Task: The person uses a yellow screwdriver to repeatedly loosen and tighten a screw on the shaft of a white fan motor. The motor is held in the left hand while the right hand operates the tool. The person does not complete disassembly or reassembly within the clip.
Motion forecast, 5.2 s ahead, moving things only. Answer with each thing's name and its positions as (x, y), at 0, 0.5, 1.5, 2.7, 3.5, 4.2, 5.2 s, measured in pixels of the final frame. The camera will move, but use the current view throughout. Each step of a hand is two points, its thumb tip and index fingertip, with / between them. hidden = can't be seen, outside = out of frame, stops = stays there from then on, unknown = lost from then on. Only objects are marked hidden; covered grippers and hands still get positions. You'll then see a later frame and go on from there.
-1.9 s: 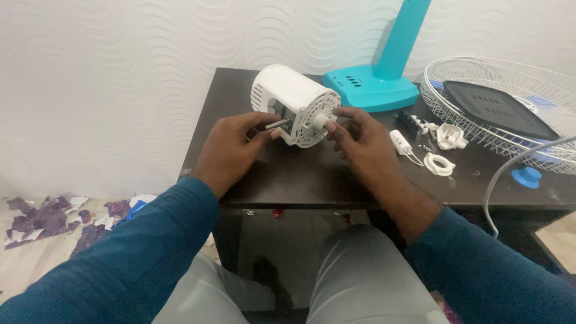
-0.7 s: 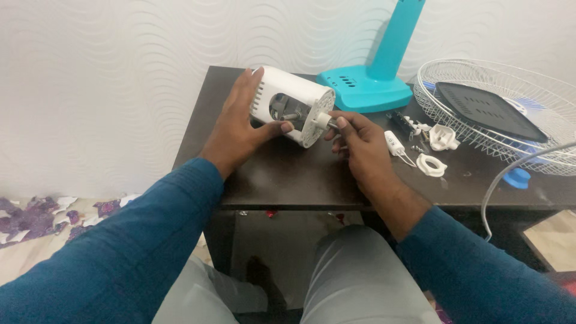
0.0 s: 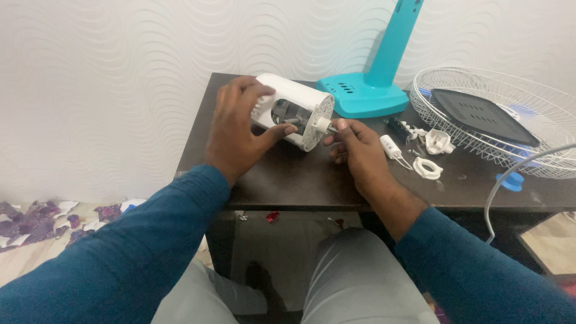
white fan motor: (292, 110) (293, 110) (291, 110) (286, 108) (280, 107) (280, 107) (283, 117)
yellow screwdriver: hidden hidden (356, 144) (334, 129) (329, 128) (330, 129) (322, 126)
left hand: (293, 129)/(271, 96) (273, 125)/(275, 119) (293, 135)/(277, 125) (291, 130)/(278, 122) (277, 103)/(276, 126) (278, 98)/(230, 75) (306, 85)/(288, 84)
right hand: (341, 122)/(328, 125) (343, 120)/(324, 133) (358, 147)/(366, 147) (328, 133)/(338, 128) (322, 133)/(332, 127) (320, 134)/(332, 129) (322, 128)/(330, 131)

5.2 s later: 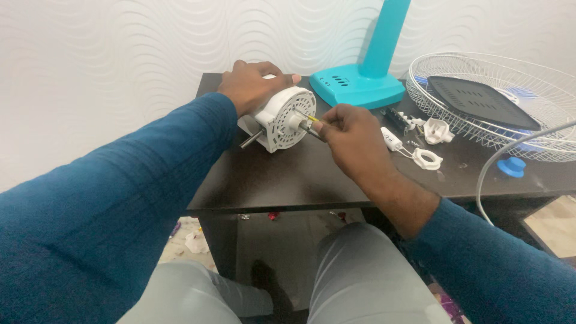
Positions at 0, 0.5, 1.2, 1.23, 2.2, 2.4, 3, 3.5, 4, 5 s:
yellow screwdriver: (316, 121) (335, 116) (326, 126) (326, 126) (323, 125) (324, 127) (328, 130) (322, 125) (324, 128) (320, 143)
left hand: (298, 80)/(281, 81) (293, 81)/(280, 83) (292, 81)/(277, 78) (291, 81)/(277, 79) (288, 78)/(276, 80) (287, 79)/(276, 79) (282, 78)/(267, 78) (280, 79)/(267, 79) (284, 79)/(269, 80) (294, 77)/(271, 82)
right hand: (315, 123)/(324, 125) (329, 124)/(334, 128) (328, 124)/(327, 139) (328, 124)/(327, 139) (324, 127)/(323, 140) (324, 127)/(323, 142) (321, 132)/(329, 132) (319, 126)/(326, 133) (323, 127)/(323, 139) (320, 150)/(327, 142)

